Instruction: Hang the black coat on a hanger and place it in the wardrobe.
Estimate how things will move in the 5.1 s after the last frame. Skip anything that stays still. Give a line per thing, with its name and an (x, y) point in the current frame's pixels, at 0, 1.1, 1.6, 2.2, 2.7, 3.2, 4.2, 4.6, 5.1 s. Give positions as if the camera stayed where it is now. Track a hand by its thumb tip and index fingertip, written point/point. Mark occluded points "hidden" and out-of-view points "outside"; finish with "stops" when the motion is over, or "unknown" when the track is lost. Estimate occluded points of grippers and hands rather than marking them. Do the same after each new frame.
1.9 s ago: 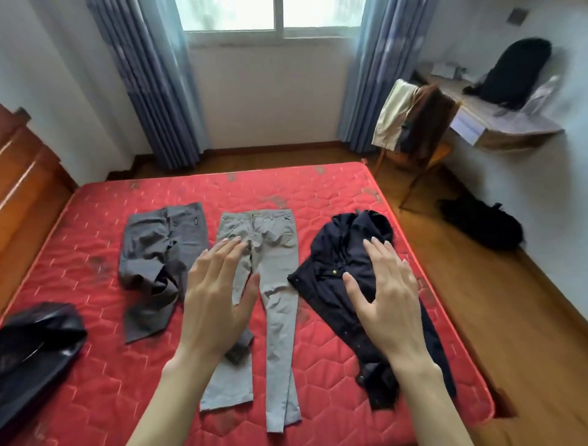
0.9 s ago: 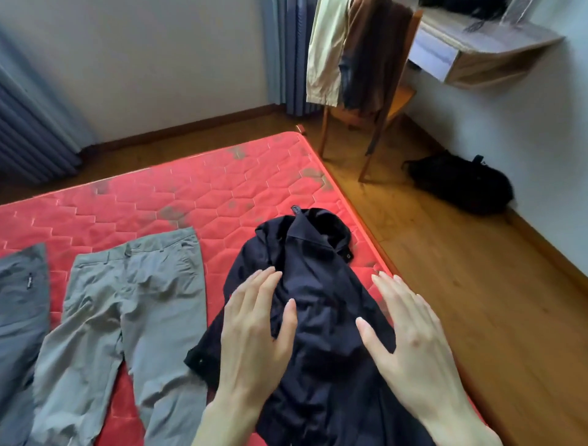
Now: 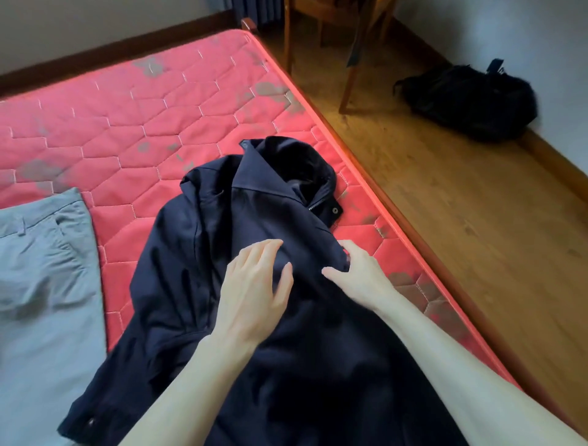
black coat: (280, 317) (249, 345) (254, 431) outside outside hidden hidden hidden hidden
left hand: (286, 266)/(280, 244) (209, 413)/(193, 438) (127, 439)/(92, 371) (52, 434)/outside unknown
right hand: (327, 269)/(331, 250) (318, 247)/(282, 253) (180, 393)/(196, 334) (171, 435)/(203, 356) unknown

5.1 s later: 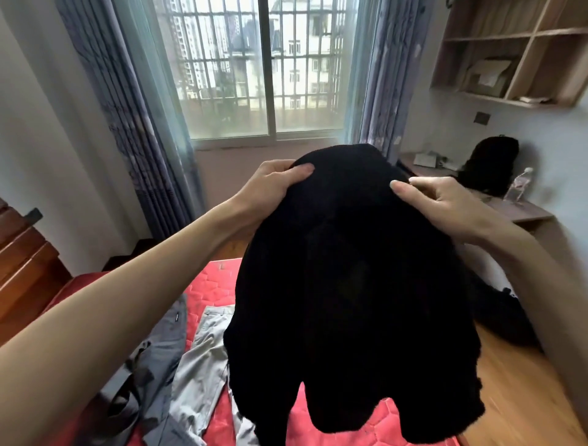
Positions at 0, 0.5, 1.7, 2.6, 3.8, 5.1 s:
black coat: (354, 294) (301, 329) (375, 372) (360, 412) (342, 383) hidden
left hand: (309, 171)/(322, 180) (318, 218)/(310, 234) (315, 293)/(292, 297) (312, 359)/(303, 352) (328, 305)/(327, 272) outside
right hand: (393, 183)/(387, 196) (329, 219)/(343, 244) (438, 287)/(443, 299) (423, 308)/(439, 309) (372, 290)/(363, 293) unknown

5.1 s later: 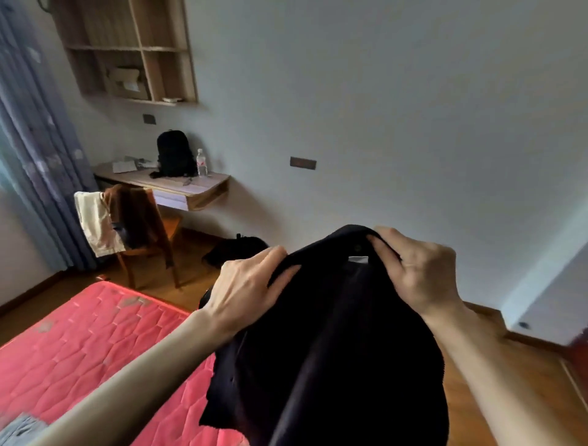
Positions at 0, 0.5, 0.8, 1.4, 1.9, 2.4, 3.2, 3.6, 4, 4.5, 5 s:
black coat: (335, 349) (550, 429) outside outside hidden hidden hidden hidden hidden hidden hidden
left hand: (297, 263)/(280, 266) (516, 286)/(469, 282) outside/(585, 312) outside unknown
right hand: (378, 233)/(374, 235) outside outside unknown

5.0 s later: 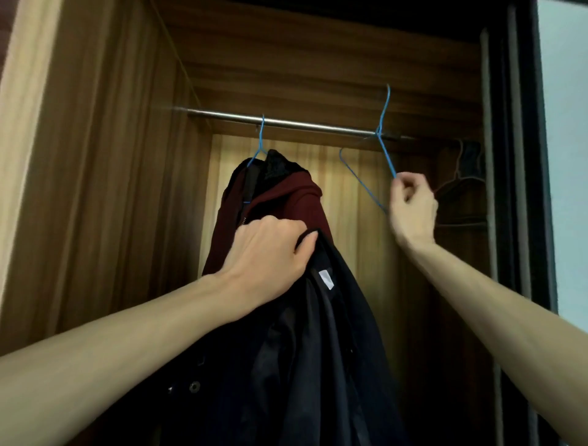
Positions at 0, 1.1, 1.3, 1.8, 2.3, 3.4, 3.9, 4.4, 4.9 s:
black coat: (289, 354) outside hidden hidden hidden hidden hidden hidden hidden
blue wire hanger: (379, 166) outside hidden hidden hidden hidden hidden outside hidden
left hand: (316, 230)/(286, 252) (224, 369)/(187, 415) (174, 433)/outside outside unknown
right hand: (394, 182)/(393, 179) outside outside unknown

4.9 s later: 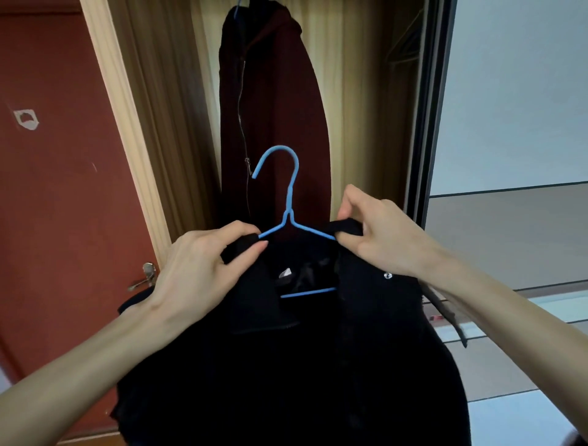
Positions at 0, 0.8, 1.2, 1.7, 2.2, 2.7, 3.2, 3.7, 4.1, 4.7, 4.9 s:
black coat: (294, 354) (296, 345) (311, 339) (336, 333) (352, 320) (391, 272) (431, 210) (446, 190) (424, 178) (418, 144) (415, 137)
blue wire hanger: (292, 250) (300, 230) (311, 223) (330, 230) (347, 218) (380, 179) (410, 114) (453, 94) (404, 81) (392, 57) (396, 42)
left hand: (261, 246)/(259, 234) (267, 215)/(269, 209) (287, 211)/(284, 212) (309, 223)/(303, 236) (327, 202)/(314, 226) (360, 159)/(343, 178) (392, 92)/(372, 115) (424, 92)/(425, 83) (366, 77)/(364, 71) (356, 72)/(354, 70) (352, 86)/(331, 76)
right hand: (341, 234)/(348, 224) (344, 231)/(340, 221) (354, 208)/(370, 228) (371, 218)/(381, 229) (410, 232)/(423, 227) (458, 172)/(448, 179) (471, 103)/(477, 116) (510, 70)/(520, 80) (441, 61)/(460, 62) (423, 33)/(444, 23) (432, 17)/(454, 1)

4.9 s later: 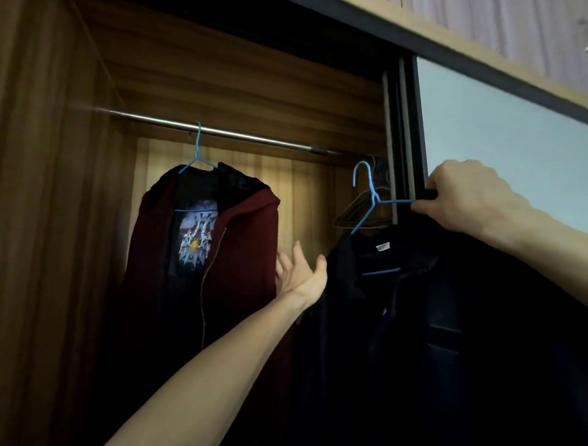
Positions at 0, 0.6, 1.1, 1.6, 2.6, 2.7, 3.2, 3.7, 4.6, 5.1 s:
black coat: (423, 340) (378, 319) (367, 281) (338, 257) (307, 270) (307, 273) (296, 297) (296, 297) (296, 297) hidden
blue wire hanger: (378, 225) (344, 199) (315, 174) (294, 162) (269, 176) (269, 177) (269, 180) (269, 180) hidden hidden
maroon hooded jacket: (202, 290) (198, 286) (213, 265) (212, 234) (171, 257) (169, 264) (167, 295) (167, 295) hidden hidden
left hand: (319, 256)/(292, 242) (302, 249)/(282, 234) (303, 214)/(298, 202) (286, 172)/(282, 173) (266, 176)/(263, 173) (264, 179)/(263, 172) (272, 228)/(274, 208) (286, 390)/(286, 338) outside unknown
right hand: (412, 208)/(431, 197) (377, 180)/(390, 173) (347, 159)/(349, 153) (320, 152)/(321, 144) (281, 174)/(290, 171) (283, 181)/(296, 175) (300, 232)/(314, 197) (387, 396)/(410, 326) unknown

